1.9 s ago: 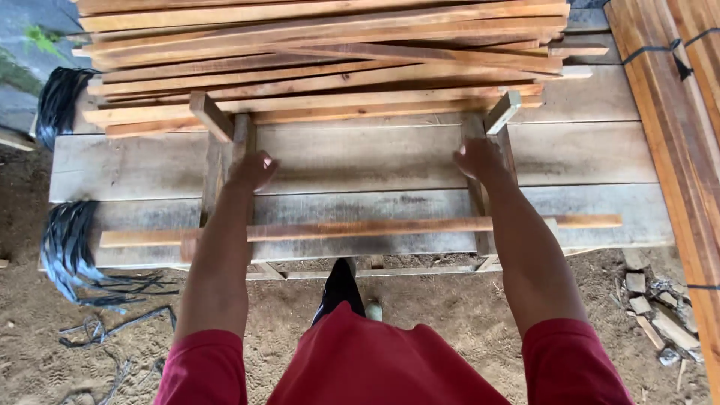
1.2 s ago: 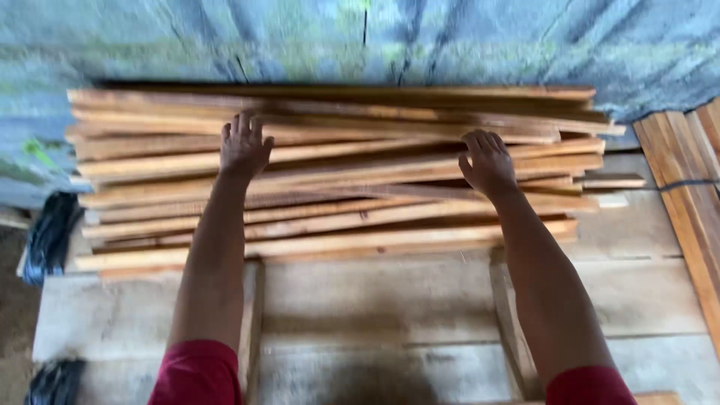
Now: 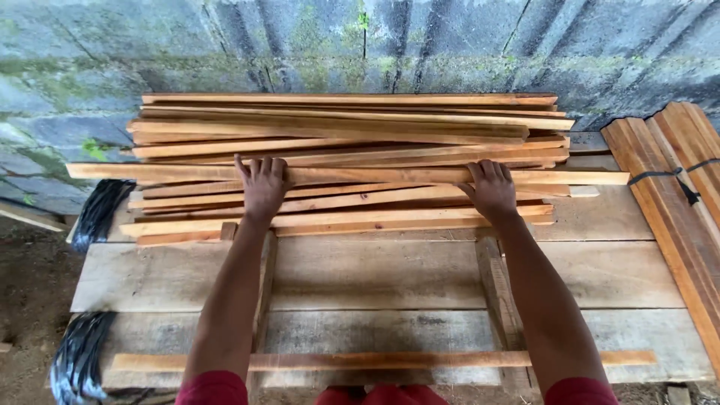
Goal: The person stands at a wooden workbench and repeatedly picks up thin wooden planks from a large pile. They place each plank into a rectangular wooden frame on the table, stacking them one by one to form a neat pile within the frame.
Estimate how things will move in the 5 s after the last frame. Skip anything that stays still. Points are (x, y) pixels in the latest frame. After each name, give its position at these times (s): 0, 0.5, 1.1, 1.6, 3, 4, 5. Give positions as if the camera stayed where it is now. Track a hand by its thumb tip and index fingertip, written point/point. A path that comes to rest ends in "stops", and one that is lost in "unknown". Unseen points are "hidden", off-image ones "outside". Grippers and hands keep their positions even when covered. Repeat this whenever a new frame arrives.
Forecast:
orange wooden plank with dark knot: (349, 174) (362, 228) (363, 303) (359, 342) (358, 327) (358, 322) (358, 330)
left hand: (289, 184)/(279, 167) (279, 236)/(273, 224) (293, 316)/(272, 301) (296, 355)/(281, 335) (269, 337)/(264, 316) (258, 335)/(258, 320) (287, 298)/(275, 304)
right hand: (458, 186)/(470, 165) (479, 235)/(492, 225) (469, 313)/(486, 296) (466, 354)/(477, 332) (484, 346)/(487, 324) (481, 333)/(481, 323) (458, 307)/(478, 324)

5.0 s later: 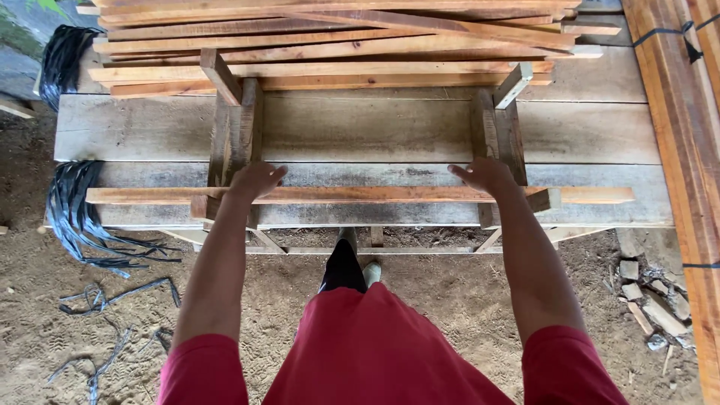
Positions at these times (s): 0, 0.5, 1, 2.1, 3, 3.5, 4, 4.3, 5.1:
shorter yellow-brown wooden plank: hidden hidden hidden outside outside outside outside (338, 50) (346, 145)
left hand: (287, 169)/(276, 181) (275, 157)/(273, 163) (281, 159)/(276, 172) (271, 43)/(272, 23) outside outside (298, 9)/outside (306, 60)/(293, 34) (322, 145)/(296, 142)
right hand: (452, 169)/(470, 188) (463, 148)/(465, 171) (454, 175)/(457, 178) (450, 62)/(450, 57) outside outside (439, 15)/outside (435, 56)/(441, 44) (414, 151)/(426, 147)

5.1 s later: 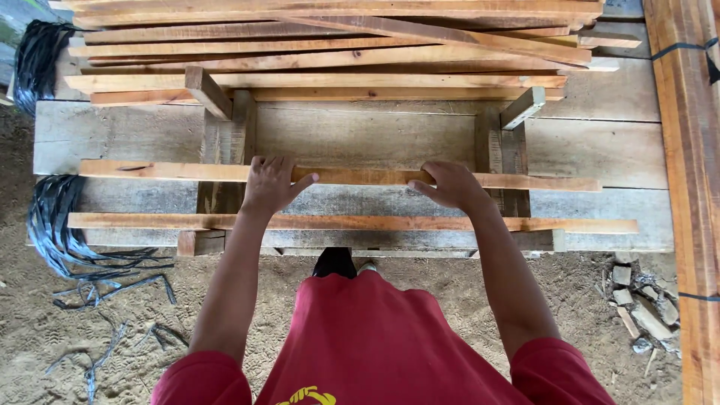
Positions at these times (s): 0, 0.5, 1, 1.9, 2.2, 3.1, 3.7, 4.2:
shorter yellow-brown wooden plank: (342, 175) (347, 186) (341, 207) (343, 205) (342, 201) (346, 192) stops
left hand: (316, 177)/(289, 171) (317, 184)/(295, 180) (308, 209)/(287, 209) (276, 206)/(271, 197) (268, 189)/(260, 189) (262, 177)/(253, 191) (284, 131)/(271, 135) (265, 30)/outside
right hand: (414, 184)/(426, 178) (399, 188)/(416, 190) (401, 213)/(413, 216) (449, 207)/(457, 198) (463, 181)/(476, 190) (459, 178)/(468, 189) (443, 121)/(457, 126) (449, 17)/outside

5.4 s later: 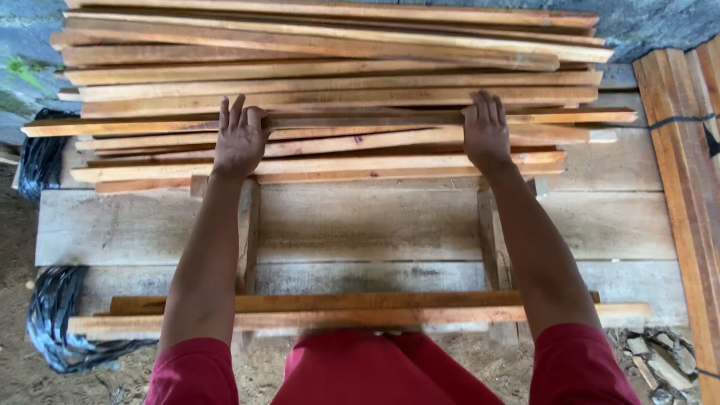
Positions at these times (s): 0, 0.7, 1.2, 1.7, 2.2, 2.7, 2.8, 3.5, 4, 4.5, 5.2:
long brown wooden plank: (332, 120) (339, 238) (340, 291) (344, 295) (346, 298) (348, 294) (351, 290) (339, 286) (334, 295) stops
left hand: (274, 133)/(261, 116) (272, 242)/(248, 223) (288, 296)/(266, 279) (281, 290)/(271, 285) (286, 298)/(275, 289) (351, 314)/(347, 278) (351, 306)/(349, 276) (250, 316)/(250, 278) (270, 294)/(251, 275) (264, 167)/(264, 149) (263, 120)/(257, 92)
right hand: (461, 109)/(468, 112) (459, 239)/(473, 218) (446, 293)/(461, 274) (444, 292)/(454, 282) (441, 294)/(452, 285) (379, 325)/(376, 288) (380, 317)/(374, 283) (475, 312)/(472, 278) (477, 325)/(465, 279) (448, 167)/(450, 143) (439, 102)/(433, 86)

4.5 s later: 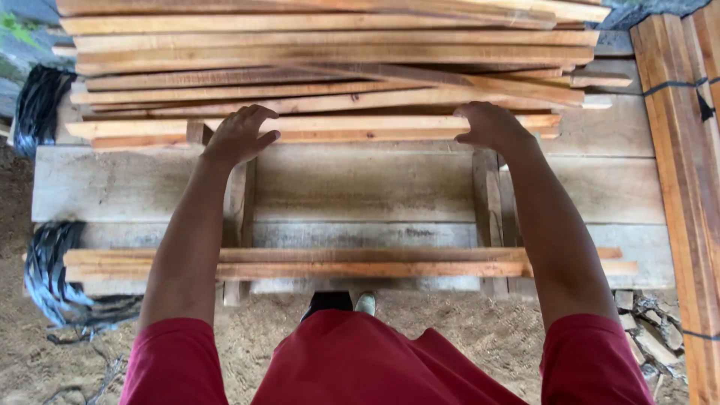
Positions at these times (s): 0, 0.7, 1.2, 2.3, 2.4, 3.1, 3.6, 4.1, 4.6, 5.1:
long golden wooden plank: (334, 54) (335, 78) (342, 84) (357, 156) (351, 180) (341, 243) (337, 256) (339, 258) (338, 243) (337, 249)
left hand: (273, 136)/(273, 118) (270, 94)/(265, 64) (270, 95)/(265, 67) (267, 174)/(242, 140) (269, 186)/(246, 172) (275, 238)/(266, 242) (280, 249)/(269, 250) (320, 260)/(301, 256) (291, 252)/(263, 245) (281, 253)/(264, 236)
right hand: (457, 139)/(459, 117) (447, 79)/(442, 62) (444, 91)/(448, 68) (469, 174)/(491, 147) (469, 188)/(485, 172) (434, 244)/(456, 244) (438, 257)/(441, 253) (389, 262)/(413, 263) (428, 250)/(444, 247) (432, 253)/(440, 236)

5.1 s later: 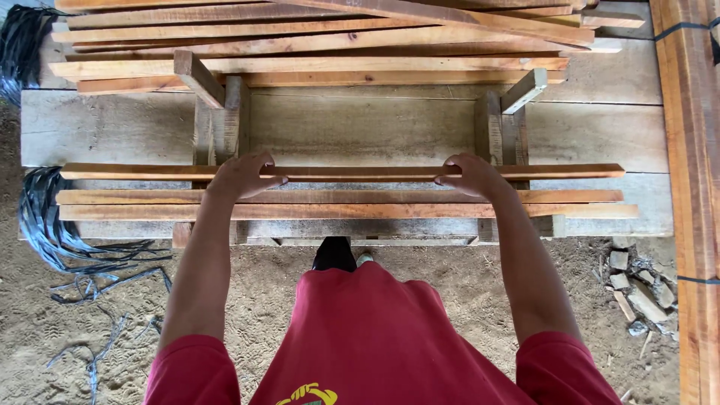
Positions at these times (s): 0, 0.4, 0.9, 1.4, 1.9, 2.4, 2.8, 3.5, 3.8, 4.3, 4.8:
long golden wooden plank: (343, 173) (342, 183) (346, 182) (342, 176) (353, 162) stops
pinkish-tan wooden plank: outside outside outside outside outside outside outside outside outside outside (314, 46)
left hand: (287, 182)/(270, 168) (282, 184)/(270, 186) (336, 184)/(312, 189) (273, 179)/(263, 170) (276, 167)/(259, 171) (274, 129)/(257, 131) (276, 37)/(272, 16) outside outside outside (310, 41)/(287, 18)
right hand: (438, 182)/(446, 169) (442, 189)/(448, 184) (384, 186)/(410, 190) (457, 184)/(468, 175) (440, 166)/(460, 171) (447, 114)/(462, 110) (449, 10)/outside outside outside outside (426, 44)/(441, 39)

